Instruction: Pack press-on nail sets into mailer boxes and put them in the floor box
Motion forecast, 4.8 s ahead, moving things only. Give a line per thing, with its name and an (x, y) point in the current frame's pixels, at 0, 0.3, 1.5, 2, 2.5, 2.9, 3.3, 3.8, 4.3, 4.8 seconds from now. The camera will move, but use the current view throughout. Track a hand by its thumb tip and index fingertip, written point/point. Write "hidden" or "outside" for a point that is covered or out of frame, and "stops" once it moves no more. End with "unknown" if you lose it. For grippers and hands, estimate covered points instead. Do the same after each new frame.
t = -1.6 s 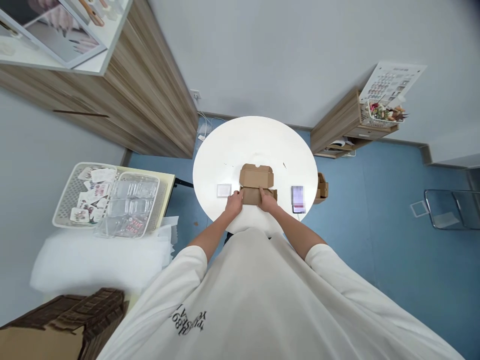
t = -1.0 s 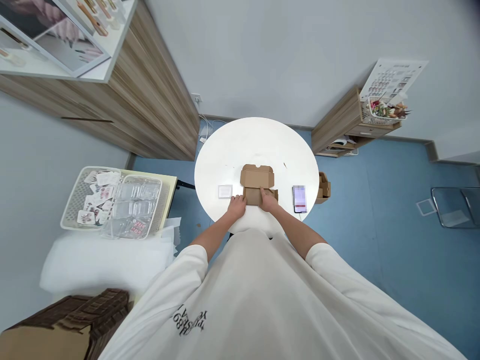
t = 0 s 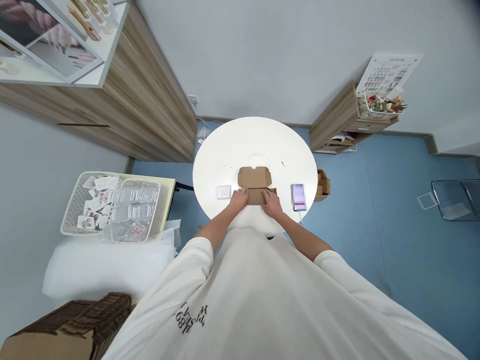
small clear plastic nail case: (223, 192) (223, 192) (223, 192) (223, 192) (223, 192) (223, 192) (224, 189) (254, 194) stops
left hand: (245, 204)/(250, 189) (244, 204)/(250, 189) (244, 204)/(250, 189) (244, 204)/(250, 189) (238, 194)/(239, 185) (223, 193)/(216, 190) (226, 192)/(222, 190) (252, 197)/(250, 193) (258, 205)/(261, 204) (249, 195)/(252, 191)
right hand: (264, 204)/(263, 189) (275, 203)/(275, 191) (262, 203)/(265, 202) (263, 205)/(262, 189) (263, 204)/(261, 189) (263, 204)/(261, 189) (263, 204)/(261, 189) (264, 203)/(261, 190) (263, 203)/(262, 190) (267, 195)/(267, 186)

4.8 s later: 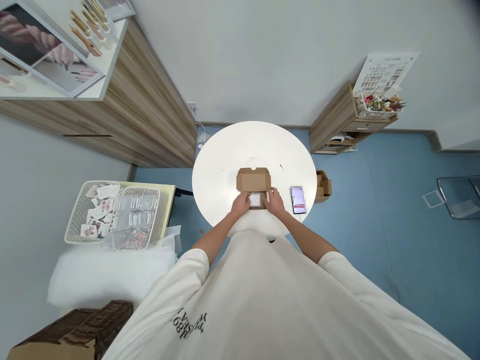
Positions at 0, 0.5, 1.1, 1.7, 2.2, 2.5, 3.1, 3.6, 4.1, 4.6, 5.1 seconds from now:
left hand: (247, 199)/(251, 195) (245, 190)/(241, 179) (244, 190)/(240, 186) (232, 173)/(242, 178) (241, 202)/(243, 196) (242, 210)/(244, 197) (241, 194)/(240, 186) (241, 193)/(242, 189) (240, 192)/(243, 189) (243, 205)/(241, 186) (241, 200)/(240, 187)
right hand: (266, 199)/(266, 190) (263, 187)/(266, 179) (260, 190)/(261, 183) (276, 175)/(268, 176) (263, 201)/(263, 197) (264, 206)/(262, 199) (267, 196)/(266, 186) (267, 193)/(264, 186) (267, 193)/(263, 185) (258, 203)/(263, 185) unknown

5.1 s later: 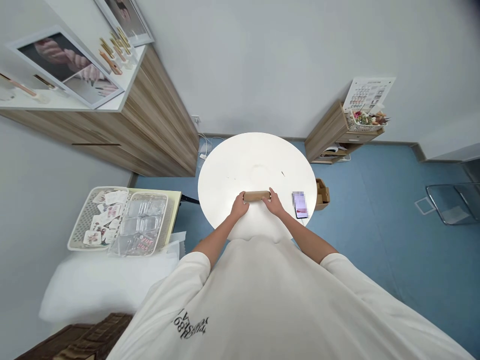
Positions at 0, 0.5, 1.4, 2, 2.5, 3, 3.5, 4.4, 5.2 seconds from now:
brown cardboard mailer box: (257, 196) (254, 205) (267, 204) (312, 206) (352, 200) (352, 195) hidden hidden hidden
left hand: (247, 205)/(246, 192) (243, 219)/(240, 207) (256, 215)/(257, 201) (303, 216)/(303, 203) (341, 208)/(343, 197) (329, 211)/(331, 203) (303, 212)/(302, 200) (219, 243)/(218, 230) (186, 251)/(183, 241)

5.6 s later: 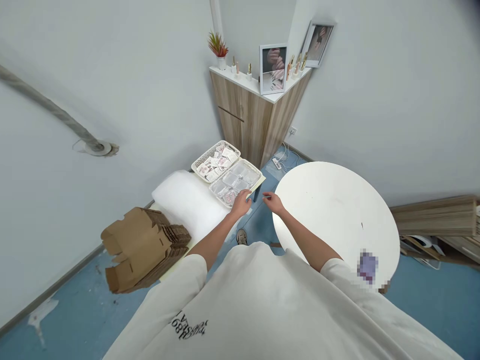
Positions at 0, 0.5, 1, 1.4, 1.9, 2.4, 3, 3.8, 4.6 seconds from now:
small clear plastic nail case: hidden (241, 171) (239, 170) (260, 171) (304, 207) (319, 234) stops
left hand: (248, 200)/(253, 192) (235, 174)/(236, 165) (234, 174)/(235, 163) (253, 176)/(256, 165) (300, 213)/(304, 203) (318, 240)/(320, 233) (316, 249)/(316, 240) (312, 243)/(315, 234) (317, 231)/(316, 229)
right hand: (263, 198)/(262, 195) (244, 177)/(242, 173) (242, 174)/(241, 169) (263, 178)/(263, 172) (310, 215)/(309, 209) (324, 242)/(322, 235) (326, 240)/(322, 231) (321, 249)/(321, 241) (328, 238)/(322, 236)

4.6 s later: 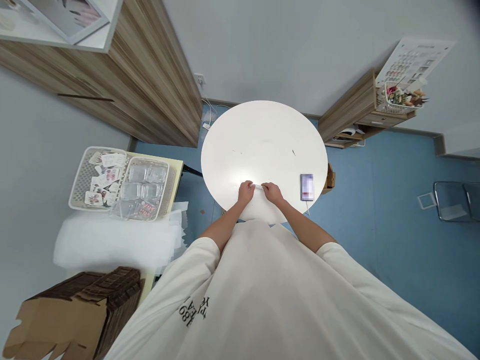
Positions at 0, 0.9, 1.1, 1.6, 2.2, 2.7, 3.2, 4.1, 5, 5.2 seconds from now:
card of pink press-on nails: hidden hidden hidden hidden hidden hidden hidden hidden (35, 178) (63, 175)
left hand: (253, 185)/(253, 184) (254, 185)/(253, 182) (254, 190)/(252, 183) (250, 197)/(249, 189) (256, 201)/(255, 191) (235, 203)/(232, 195) (168, 203)/(165, 193) (107, 183)/(105, 178) (105, 175)/(88, 168) (126, 173)/(109, 163)
right hand: (265, 187)/(261, 186) (266, 190)/(261, 187) (267, 188)/(262, 186) (269, 193)/(265, 191) (270, 200)/(268, 193) (266, 200)/(262, 195) (208, 189)/(203, 186) (120, 184)/(115, 183) (122, 178)/(120, 176) (130, 170)/(133, 169)

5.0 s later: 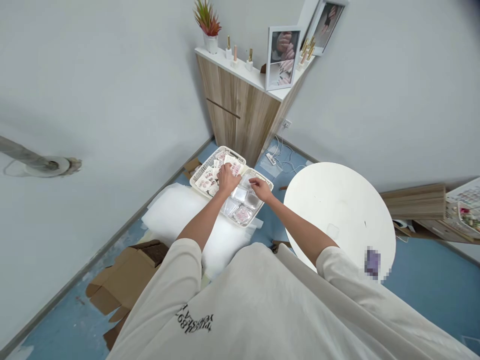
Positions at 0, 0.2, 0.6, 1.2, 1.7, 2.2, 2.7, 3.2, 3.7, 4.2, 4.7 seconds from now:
card of pink press-on nails: (235, 168) (260, 177) (311, 211) (370, 247) (368, 254) (362, 250) (363, 245) (363, 245) (361, 241) (359, 241) (355, 240)
left hand: (239, 176)/(232, 166) (258, 183)/(253, 171) (294, 202)/(295, 194) (328, 234)/(330, 235) (326, 246)/(324, 237) (328, 247)/(323, 238) (329, 233)/(327, 224) (334, 232)/(334, 223) (329, 239)/(331, 232) (330, 251)/(335, 245) (326, 252)/(331, 244)
right hand: (253, 184)/(249, 181) (264, 183)/(261, 181) (304, 205)/(300, 205) (341, 241)/(340, 241) (344, 251)/(342, 250) (340, 249)/(335, 246) (344, 239)/(341, 232) (352, 233)/(346, 229) (348, 241)/(342, 236) (336, 253)/(334, 241) (334, 255)/(332, 241)

